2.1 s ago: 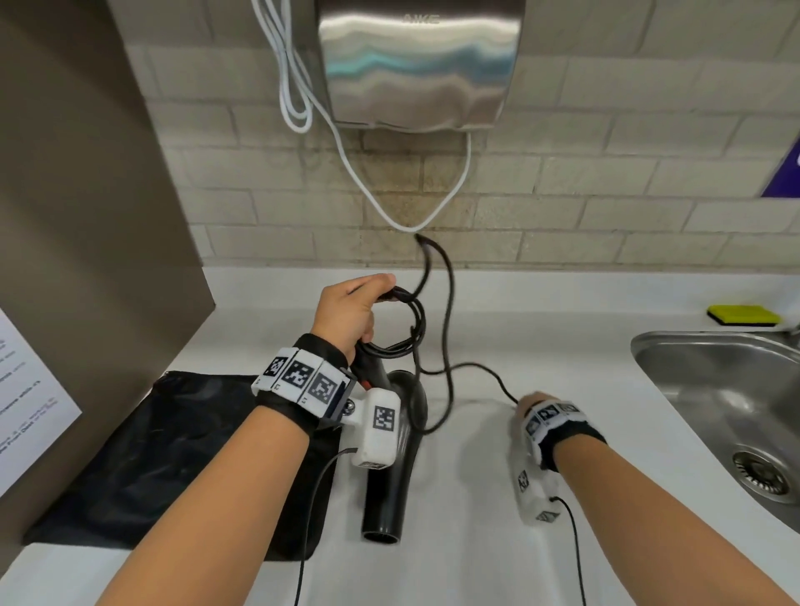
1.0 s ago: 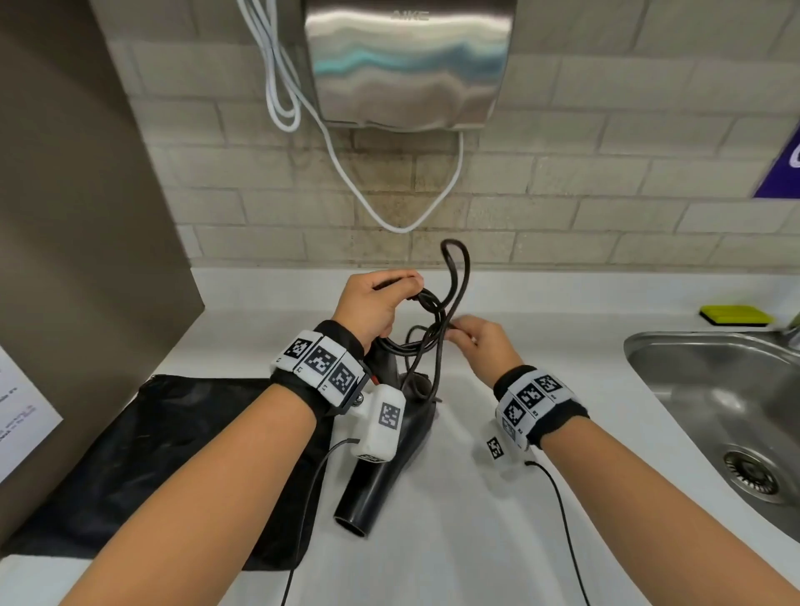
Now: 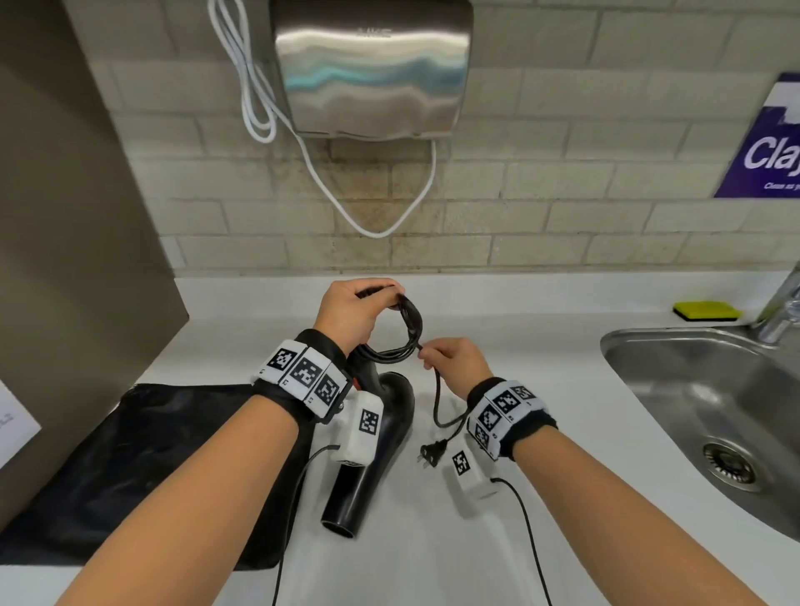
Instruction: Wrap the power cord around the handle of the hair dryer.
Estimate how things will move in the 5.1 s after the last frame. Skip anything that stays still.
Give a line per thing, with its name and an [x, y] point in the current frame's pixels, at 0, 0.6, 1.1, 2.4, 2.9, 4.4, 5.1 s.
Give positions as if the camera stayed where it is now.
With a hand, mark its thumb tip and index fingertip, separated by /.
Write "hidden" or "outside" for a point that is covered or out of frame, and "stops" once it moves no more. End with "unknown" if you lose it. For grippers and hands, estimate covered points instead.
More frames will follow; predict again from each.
black hair dryer: [384, 431] [373, 438] [377, 439] [371, 432] stops
right hand: [420, 349]/[419, 365] [472, 370]/[481, 386] [438, 330]/[433, 314] [411, 337]/[403, 324] [428, 332]/[440, 340] [407, 336]/[403, 314] [450, 345]/[439, 353]

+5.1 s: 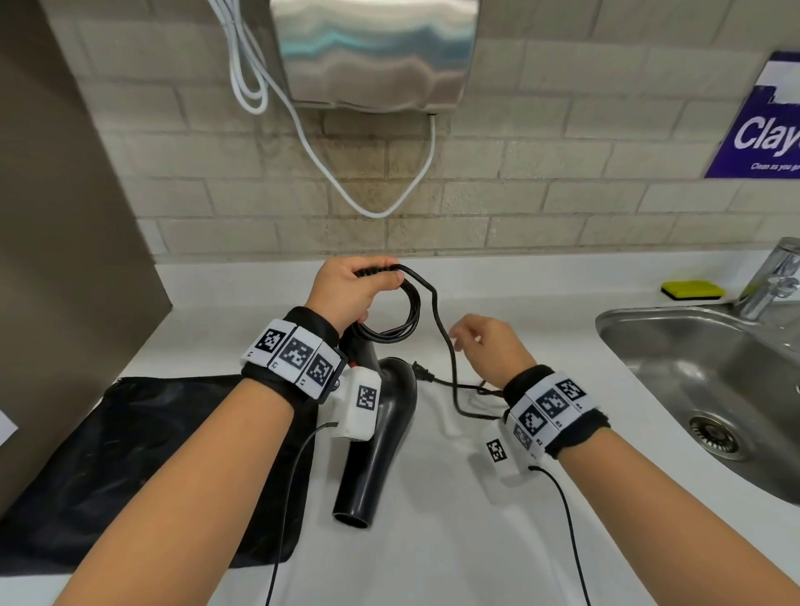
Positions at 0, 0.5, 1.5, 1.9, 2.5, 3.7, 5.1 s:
left hand: [402, 273]/[402, 263] [415, 277]/[415, 271] [401, 265]/[402, 259] [402, 267]/[404, 259] [404, 273]/[408, 258] [403, 270]/[407, 257] [419, 274]/[421, 259]
right hand: [460, 327]/[448, 335] [468, 408]/[465, 396] [449, 321]/[481, 350] [443, 328]/[476, 357] [424, 311]/[426, 322] [498, 338]/[497, 354] [417, 292]/[450, 314]

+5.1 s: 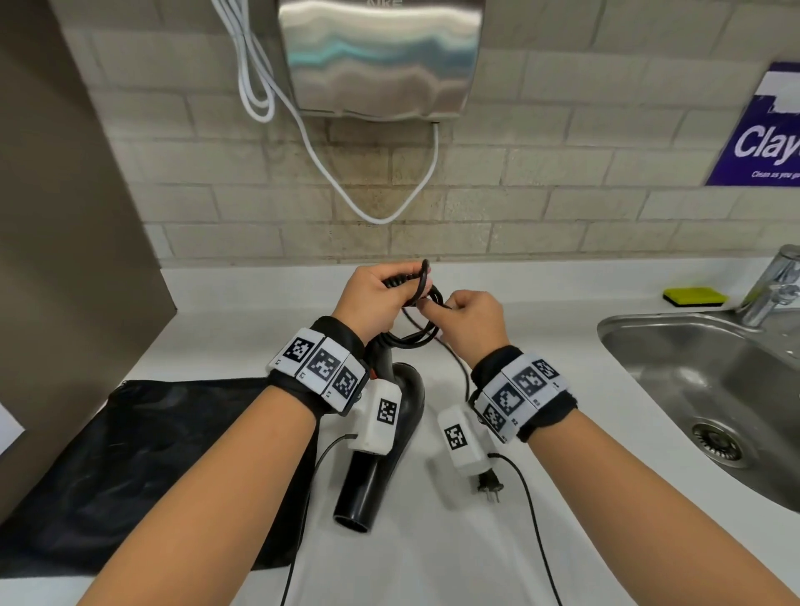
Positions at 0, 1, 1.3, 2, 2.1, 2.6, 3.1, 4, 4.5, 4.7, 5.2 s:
black power cord: [422, 316] [411, 311] [416, 313] [414, 319] [415, 325] [416, 320] [423, 322] [421, 323] [436, 318] [440, 321] [434, 311]
left hand: [422, 279]/[424, 265] [385, 266]/[392, 262] [393, 267]/[399, 263] [413, 276]/[422, 269] [421, 278]/[429, 272] [411, 268]/[421, 266] [405, 272]/[412, 275] [411, 288]/[414, 284] [426, 286]/[430, 282] [444, 285]/[447, 282] [431, 273]/[431, 275]
right hand: [420, 298]/[452, 319] [508, 339]/[512, 355] [473, 333]/[463, 317] [411, 296]/[427, 278] [418, 309]/[399, 281] [437, 318]/[427, 327] [468, 340]/[463, 352] [439, 297]/[442, 323] [443, 256]/[451, 265] [436, 249]/[442, 262] [464, 300]/[459, 272]

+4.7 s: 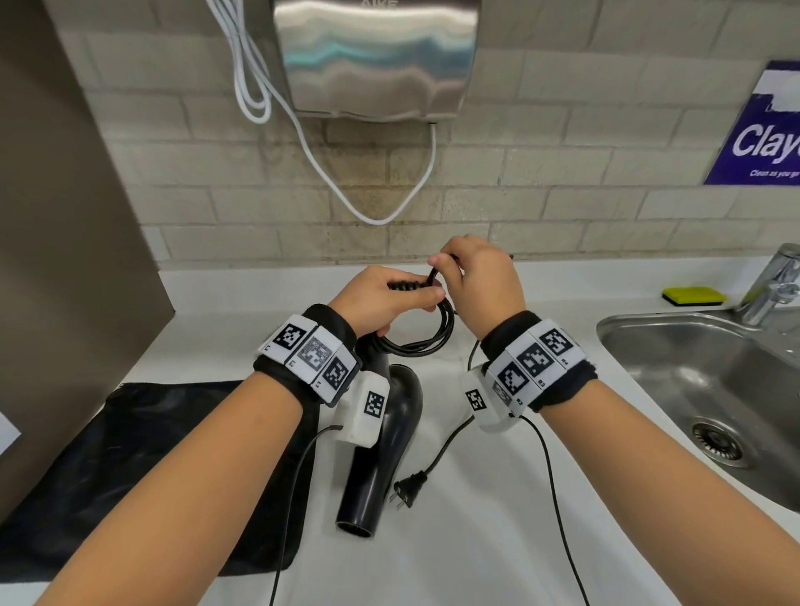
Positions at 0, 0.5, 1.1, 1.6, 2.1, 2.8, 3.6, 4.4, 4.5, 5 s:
black power cord: [438, 322] [431, 312] [422, 317] [427, 318] [421, 318] [436, 329] [427, 325] [420, 336] stops
left hand: [441, 287]/[444, 283] [429, 274]/[428, 276] [422, 278]/[420, 283] [426, 278]/[425, 284] [428, 276]/[425, 280] [455, 290]/[455, 287] [438, 285]/[442, 287] [441, 305]/[445, 311] [444, 308]/[448, 314] [432, 302]/[437, 305]
right hand: [433, 250]/[440, 263] [462, 301]/[456, 273] [434, 472]/[421, 455] [455, 394]/[455, 400] [452, 339]/[457, 354] [438, 314]/[426, 322] [436, 308]/[427, 283] [447, 290]/[398, 231] [447, 286]/[390, 226] [482, 248]/[480, 276]

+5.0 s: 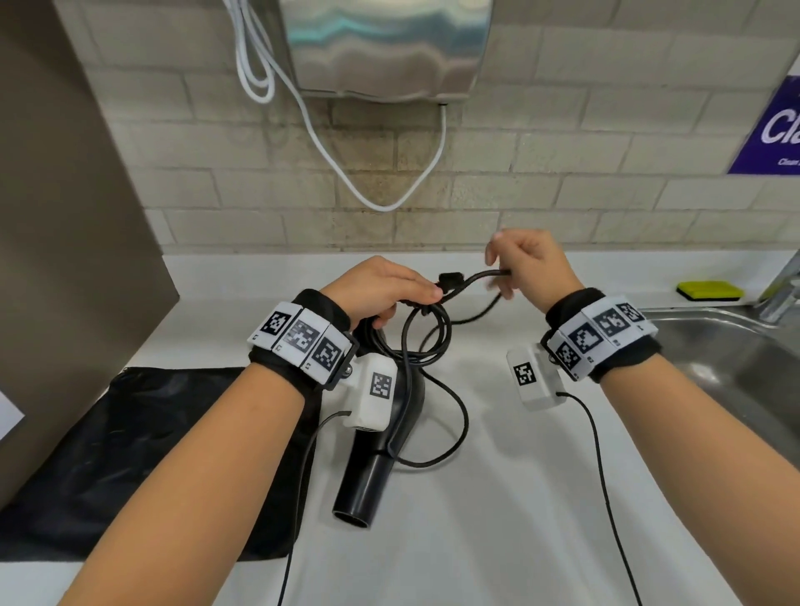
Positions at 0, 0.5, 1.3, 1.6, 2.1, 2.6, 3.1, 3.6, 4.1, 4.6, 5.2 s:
black power cord: [430, 327] [429, 328] [418, 319] [417, 319] [429, 337] [427, 317] [416, 313] [419, 318] [414, 316] [427, 310] [425, 305]
left hand: [438, 292]/[442, 296] [440, 292]/[443, 295] [399, 273]/[407, 279] [400, 267]/[405, 274] [445, 281]/[447, 284] [418, 275]/[419, 276] [399, 271]/[404, 275] [404, 271]/[410, 275] [401, 269]/[408, 273] [408, 262]/[413, 271] [416, 258]/[423, 268]
right hand: [491, 237]/[488, 267] [444, 285]/[430, 283] [435, 334]/[426, 319] [425, 328]/[427, 333] [429, 294]/[415, 257] [456, 304]/[446, 309] [536, 322]/[539, 316] [445, 313]/[418, 283] [429, 345]/[411, 329] [467, 293]/[454, 287] [434, 280]/[435, 237]

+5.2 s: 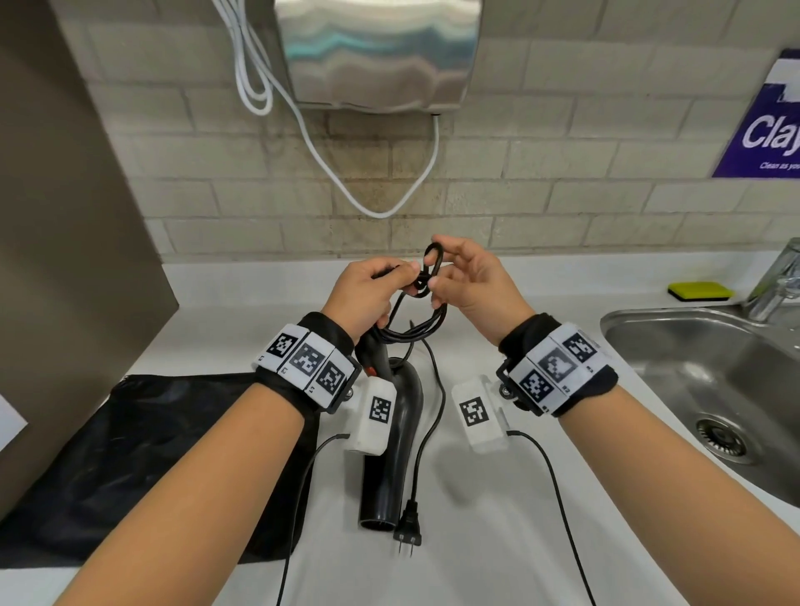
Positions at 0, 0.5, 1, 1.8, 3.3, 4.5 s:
black power cord: [421, 307] [421, 311] [432, 313] [439, 317] [446, 312] [436, 308]
left hand: [412, 262]/[418, 272] [415, 267]/[426, 264] [428, 259]/[430, 286] [436, 276]/[437, 272] [451, 278]/[444, 269] [427, 266]/[430, 266]
right hand: [429, 283]/[430, 241] [403, 280]/[406, 255] [450, 295]/[432, 313] [447, 267]/[436, 255] [459, 248]/[453, 263] [445, 457]/[435, 444]

